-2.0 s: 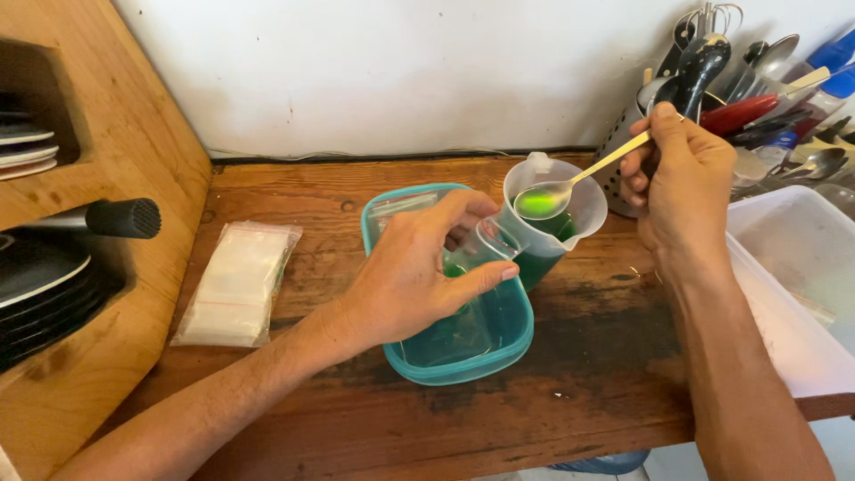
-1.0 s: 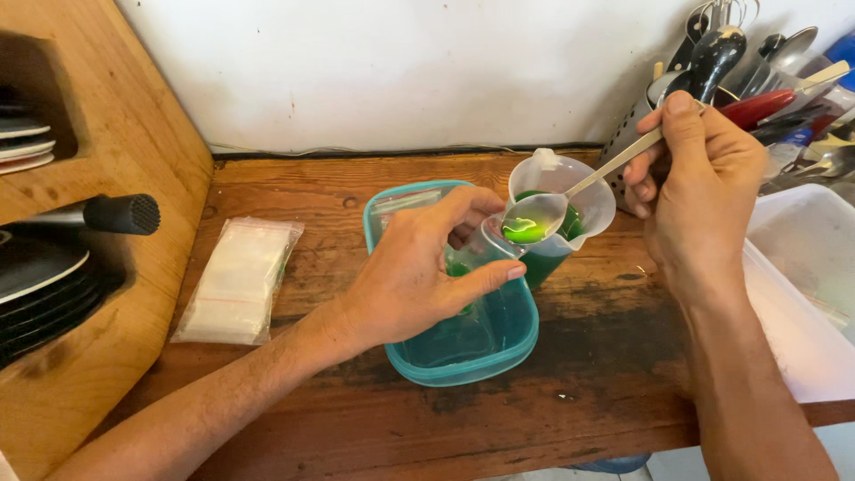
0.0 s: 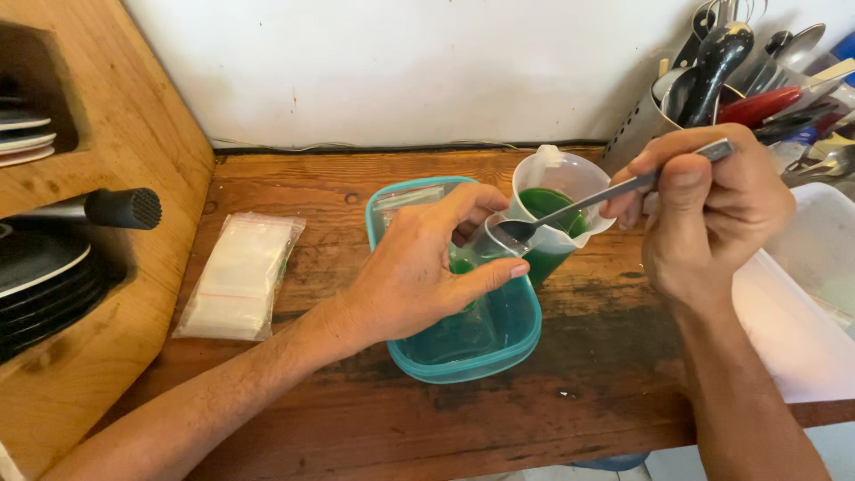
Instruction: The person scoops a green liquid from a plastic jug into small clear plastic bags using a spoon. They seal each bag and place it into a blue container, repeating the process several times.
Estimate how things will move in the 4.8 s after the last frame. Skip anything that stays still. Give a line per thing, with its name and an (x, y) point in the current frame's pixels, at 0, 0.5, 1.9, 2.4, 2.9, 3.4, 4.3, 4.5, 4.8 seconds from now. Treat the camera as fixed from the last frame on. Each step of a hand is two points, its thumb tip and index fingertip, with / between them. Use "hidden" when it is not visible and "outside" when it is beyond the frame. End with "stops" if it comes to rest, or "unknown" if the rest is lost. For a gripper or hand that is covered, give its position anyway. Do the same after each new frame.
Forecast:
metal spoon: (601, 196) (633, 149) (605, 165) (619, 159) (610, 171) (626, 189) (596, 169) (600, 168) (607, 163)
right hand: (689, 163)/(644, 164) (754, 82)/(699, 114) (675, 97)/(650, 130) (702, 88)/(671, 121) (706, 85)/(662, 127) (751, 144)/(703, 154) (660, 98)/(629, 135) (674, 95)/(639, 131) (682, 95)/(649, 129)

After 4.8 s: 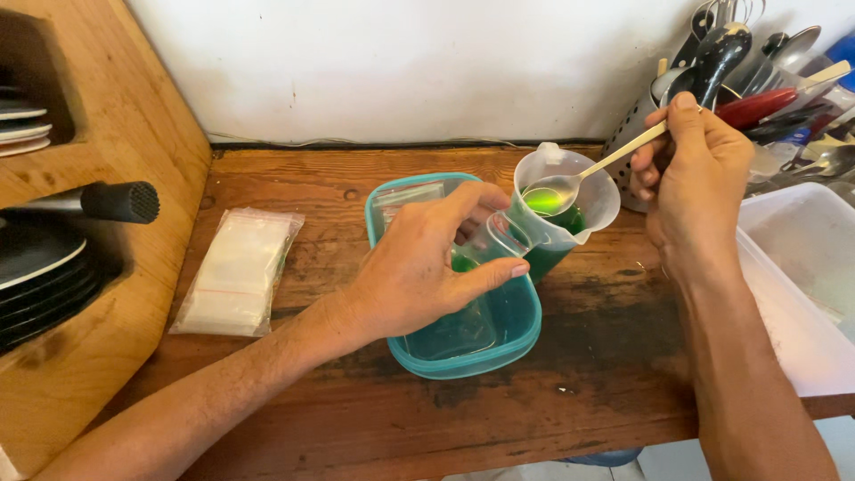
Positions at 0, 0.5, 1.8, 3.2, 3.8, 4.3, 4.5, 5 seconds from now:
metal spoon: (608, 160) (616, 158) (660, 157) (605, 167) (612, 163) (622, 164) (628, 166) (647, 168)
right hand: (683, 93)/(650, 127) (700, 90)/(665, 123) (837, 119)/(758, 127) (668, 100)/(643, 131) (688, 92)/(660, 126) (727, 85)/(683, 123) (742, 92)/(692, 126) (810, 135)/(741, 142)

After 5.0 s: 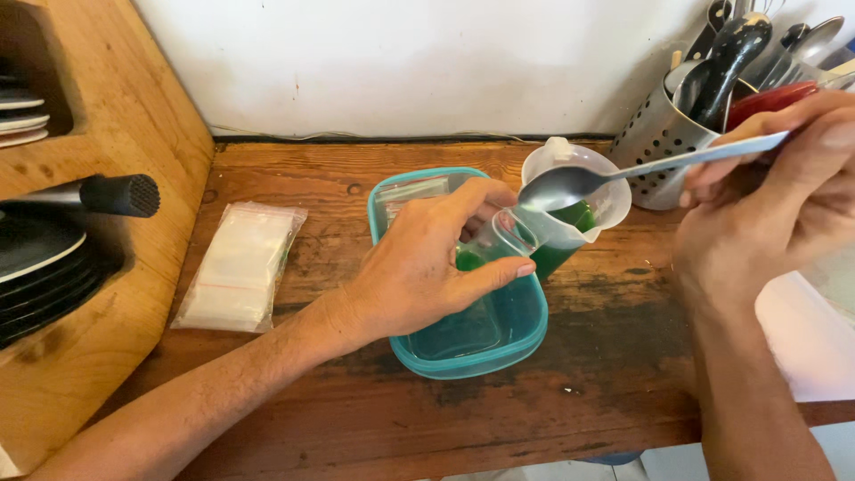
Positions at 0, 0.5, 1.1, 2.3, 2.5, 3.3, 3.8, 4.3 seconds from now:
metal spoon: (661, 164) (632, 155) (612, 164) (630, 161) (636, 163) (624, 152) (594, 175) hidden
small clear zip bag: (488, 247) (487, 247) (487, 248) (484, 248) (485, 249) (491, 247) (465, 249) (418, 244)
left hand: (526, 267)/(516, 206) (527, 269)/(514, 207) (525, 270)/(515, 209) (527, 270)/(514, 207) (527, 268)/(516, 206) (534, 262)/(522, 206) (502, 257)/(476, 169) (481, 259)/(431, 178)
right hand: (840, 131)/(762, 138) (736, 77)/(689, 114) (690, 86)/(653, 121) (728, 77)/(686, 120) (762, 84)/(701, 118) (701, 84)/(664, 113) (620, 114)/(617, 117) (437, 230)/(451, 195)

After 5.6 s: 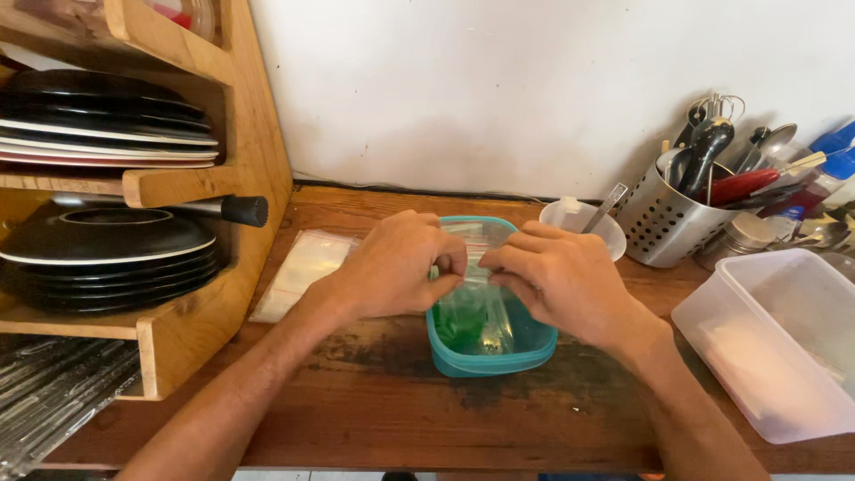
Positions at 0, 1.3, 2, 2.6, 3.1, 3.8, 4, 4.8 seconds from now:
small clear zip bag: (468, 294) (477, 288) (500, 296) (500, 295) (500, 293) (487, 286) stops
small clear zip bag: hidden hidden hidden hidden (819, 339) (823, 358) (803, 297) outside
left hand: (452, 278)/(450, 275) (480, 249)/(482, 224) (480, 251)/(487, 232) stops
right hand: (491, 271)/(496, 275) (797, 351)/(748, 342) (827, 348)/(768, 333) (806, 341)/(798, 357) (800, 311)/(823, 344) (814, 337)/(787, 346) (821, 291)/(816, 280) (847, 294)/outside

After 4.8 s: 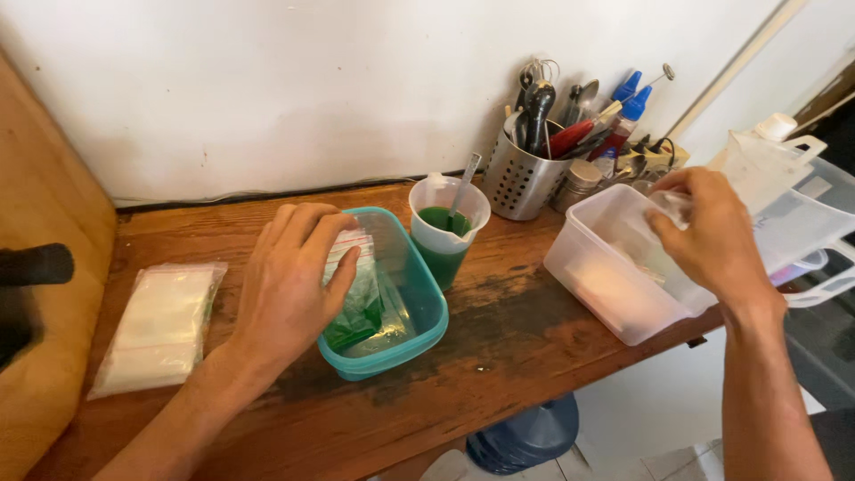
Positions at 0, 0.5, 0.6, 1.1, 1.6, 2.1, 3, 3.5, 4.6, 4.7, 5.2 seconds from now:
small clear zip bag: (664, 218) (404, 257) (373, 255) (369, 261) (393, 276) (387, 256) (370, 246) (369, 262) (370, 272) (367, 277) (364, 269)
left hand: (354, 249)/(352, 225) (388, 280)/(360, 213) (362, 244)/(364, 223) (357, 251)/(361, 242) (362, 264)/(370, 246) (376, 257)/(353, 207) (373, 259)/(367, 224) (351, 259)/(367, 263) (364, 250)/(380, 254) (365, 255)/(379, 265) (397, 289)/(381, 228)
right hand: (650, 211)/(657, 192) (394, 264)/(404, 232) (364, 260)/(379, 227) (378, 237)/(379, 244) (362, 267)/(413, 255) (373, 234)/(384, 230) (389, 210)/(392, 211) (391, 280)/(370, 246) (382, 261)/(403, 272) (381, 279)/(395, 276) (376, 267)/(394, 255)

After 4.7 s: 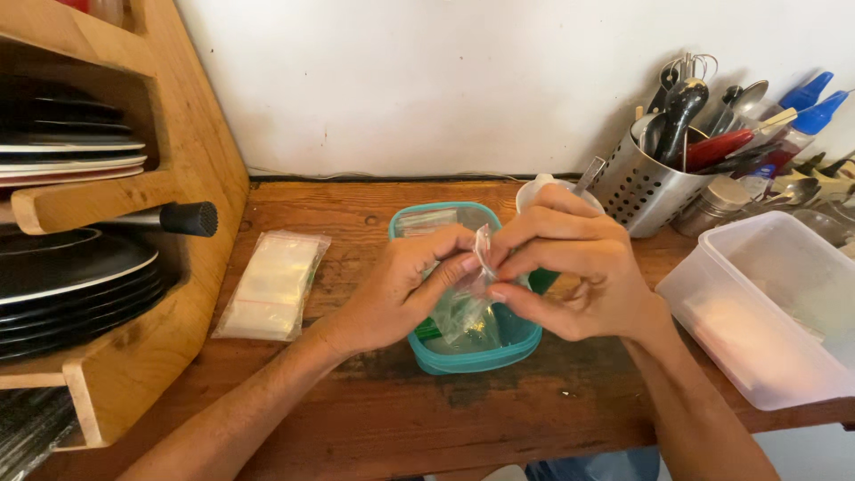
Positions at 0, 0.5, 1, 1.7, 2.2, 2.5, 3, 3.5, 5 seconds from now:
metal spoon: (584, 182) (584, 182) (584, 182) (584, 182) (608, 199) (612, 184) (617, 180) (608, 186) (564, 217)
small clear zip bag: (473, 281) (470, 272) (468, 272) (485, 271) (485, 268) (487, 274) (493, 256) (496, 255) (489, 253)
left hand: (475, 257)/(486, 270) (501, 299)/(493, 231) (506, 300)/(497, 244) (509, 291)/(501, 241) (506, 290)/(496, 235) (506, 298)/(492, 236) (513, 279)/(502, 230) (514, 275)/(500, 229) (525, 273)/(516, 229)
right hand: (489, 287)/(503, 285) (483, 272)/(504, 262) (489, 258)/(489, 254) (653, 117)/(655, 108) (581, 156)/(574, 189) (637, 131)/(609, 157) (651, 134)/(623, 154) (651, 129)/(623, 153) (568, 187)/(547, 203)

